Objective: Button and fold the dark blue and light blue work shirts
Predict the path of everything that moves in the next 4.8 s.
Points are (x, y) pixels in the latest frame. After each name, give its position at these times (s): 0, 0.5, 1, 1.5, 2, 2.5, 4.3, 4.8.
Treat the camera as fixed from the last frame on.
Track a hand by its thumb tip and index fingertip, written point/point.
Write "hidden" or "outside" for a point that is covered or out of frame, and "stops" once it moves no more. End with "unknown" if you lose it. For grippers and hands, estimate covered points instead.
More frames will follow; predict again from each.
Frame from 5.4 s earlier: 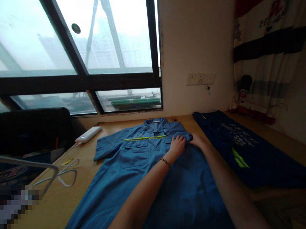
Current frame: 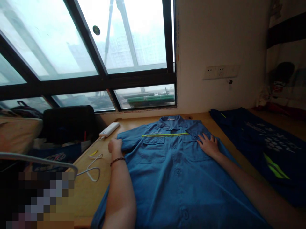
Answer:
left hand: (121, 141)/(118, 140) (141, 127)/(141, 126) unknown

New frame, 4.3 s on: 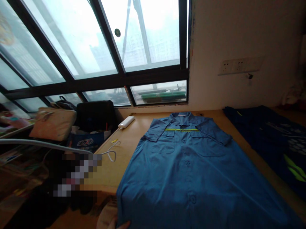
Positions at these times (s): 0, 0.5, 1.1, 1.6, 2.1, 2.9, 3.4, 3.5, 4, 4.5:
light blue work shirt: hidden hidden (187, 140) (187, 142) (186, 137) (191, 146) (192, 150) stops

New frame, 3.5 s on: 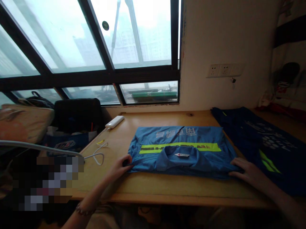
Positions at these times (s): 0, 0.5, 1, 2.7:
left hand: (134, 165)/(132, 163) (178, 160)/(174, 146) (156, 130)/(154, 127) (157, 137)/(155, 132)
right hand: (231, 173)/(230, 168) (193, 162)/(190, 153) (198, 133)/(201, 128) (203, 136)/(206, 130)

